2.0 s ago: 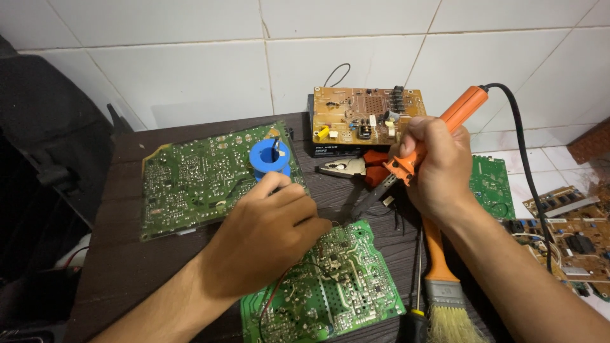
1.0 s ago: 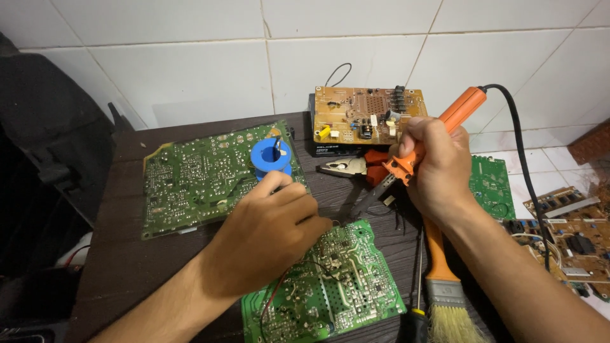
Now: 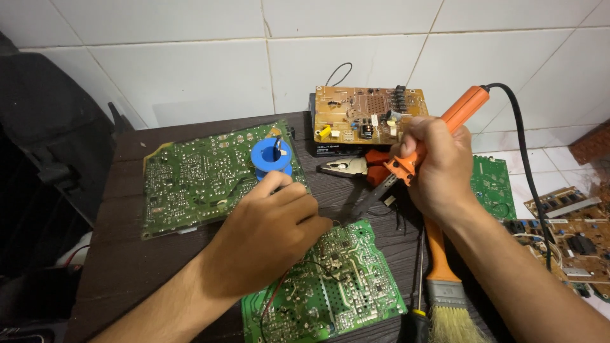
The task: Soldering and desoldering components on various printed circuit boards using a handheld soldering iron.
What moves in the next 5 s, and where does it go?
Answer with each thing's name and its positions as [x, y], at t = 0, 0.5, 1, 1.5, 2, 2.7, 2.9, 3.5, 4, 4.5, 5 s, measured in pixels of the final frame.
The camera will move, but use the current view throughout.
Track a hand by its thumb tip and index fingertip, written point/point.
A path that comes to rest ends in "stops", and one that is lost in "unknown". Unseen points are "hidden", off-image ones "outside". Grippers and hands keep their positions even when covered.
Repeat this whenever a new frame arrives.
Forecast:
left hand: [317, 205]/[303, 238] [321, 207]/[306, 236] [319, 208]/[309, 234] [315, 206]/[306, 235] [320, 208]/[308, 233] [318, 206]/[304, 236] [320, 208]/[308, 234] [321, 207]/[307, 234] [321, 208]/[308, 233] [320, 207]/[306, 233] [318, 210]/[317, 226]
right hand: [414, 128]/[408, 153] [414, 125]/[405, 152] [413, 127]/[404, 153] [415, 124]/[405, 154] [412, 126]/[403, 153] [413, 126]/[405, 153] [415, 126]/[408, 153] [415, 125]/[407, 152] [418, 123]/[407, 150] [425, 118]/[420, 144] [426, 118]/[419, 147]

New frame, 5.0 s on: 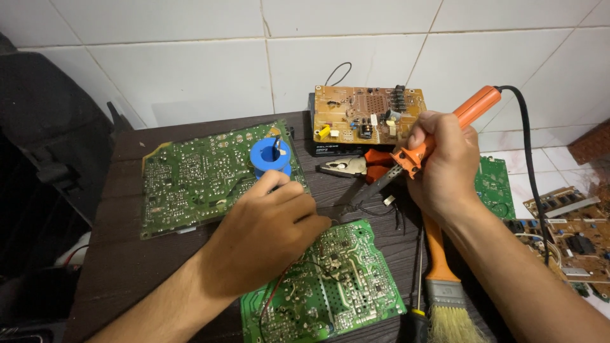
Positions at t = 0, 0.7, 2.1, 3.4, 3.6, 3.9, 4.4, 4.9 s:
left hand: [318, 210]/[316, 226] [317, 206]/[315, 221] [297, 226]/[303, 223] [295, 233]/[317, 234] [278, 226]/[317, 234] [275, 226]/[318, 235] [301, 233]/[320, 236] [282, 234]/[324, 234]

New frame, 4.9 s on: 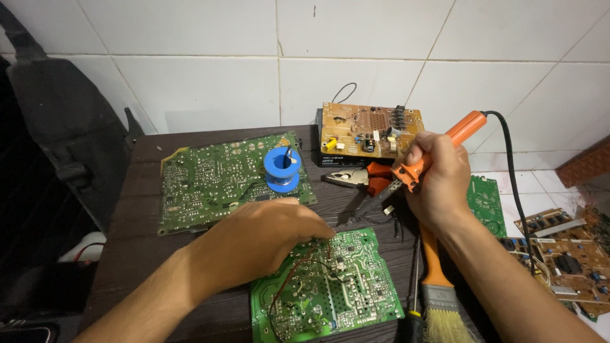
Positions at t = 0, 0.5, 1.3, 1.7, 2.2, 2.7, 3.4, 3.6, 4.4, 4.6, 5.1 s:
orange soldering iron: [420, 167] [421, 167] [421, 166] [421, 167] [422, 166] [423, 164] [431, 162] stops
left hand: [290, 236]/[331, 238] [287, 234]/[332, 237] [308, 235]/[328, 238] [309, 239]/[334, 233] [313, 236]/[332, 231] [314, 240]/[332, 235] [301, 233]/[339, 239] [308, 233]/[341, 239] [331, 238]/[344, 237] stops
right hand: [421, 140]/[414, 161] [422, 139]/[416, 161] [422, 139]/[416, 161] [423, 139]/[416, 162] [426, 138]/[419, 160] [428, 138]/[421, 161] [435, 137]/[435, 156] [441, 134]/[440, 151] stops

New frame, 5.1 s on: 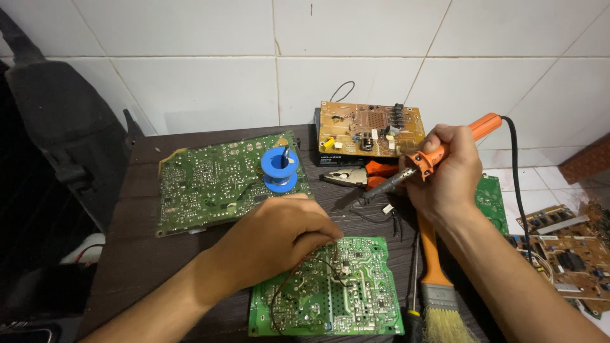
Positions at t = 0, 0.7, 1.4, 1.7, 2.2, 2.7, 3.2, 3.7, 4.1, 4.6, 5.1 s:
orange soldering iron: [431, 159] [432, 161] [430, 160] [429, 160] [419, 171] [401, 182] stops
bright green circuit board with red and black wires: [325, 287] [325, 286] [327, 287] [343, 294] stops
short piece of thin solder wire: hidden hidden hidden [333, 237] [316, 242] [320, 243] [319, 239] stops
left hand: [333, 238]/[339, 240] [304, 226]/[322, 217] [297, 239]/[312, 236] [305, 236]/[324, 235] [296, 235]/[299, 248] [294, 236]/[291, 251] stops
right hand: [439, 131]/[439, 150] [438, 132]/[438, 151] [435, 135]/[437, 155] [435, 134]/[435, 154] [418, 147]/[422, 165] [400, 149]/[398, 176] [399, 151]/[398, 173] [396, 150]/[392, 176] stops

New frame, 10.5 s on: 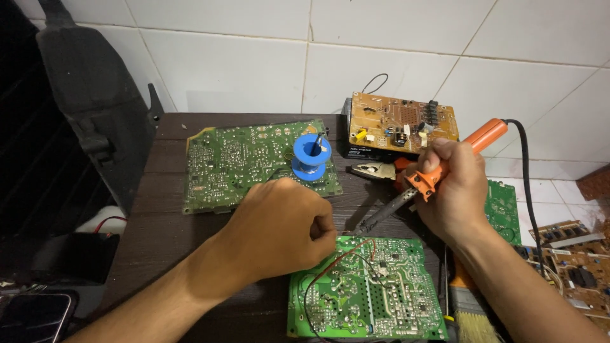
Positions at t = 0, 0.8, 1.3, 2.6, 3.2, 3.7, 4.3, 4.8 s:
orange soldering iron: [434, 177] [434, 177] [436, 176] [435, 176] [418, 189] [418, 192] stops
short piece of thin solder wire: [346, 232] [346, 231] [339, 232] [341, 233] [331, 238] hidden hidden hidden
left hand: [323, 228]/[317, 246] [326, 229]/[322, 242] [313, 230]/[317, 241] [324, 234]/[321, 237] [318, 232]/[319, 241] [314, 234]/[315, 244] [293, 225]/[316, 240] [288, 223]/[318, 239]
right hand: [438, 148]/[435, 168] [438, 147]/[436, 170] [440, 147]/[437, 167] [440, 147]/[438, 168] [419, 161]/[426, 180] [425, 165]/[418, 188] [417, 169]/[405, 195] [416, 166]/[410, 188]

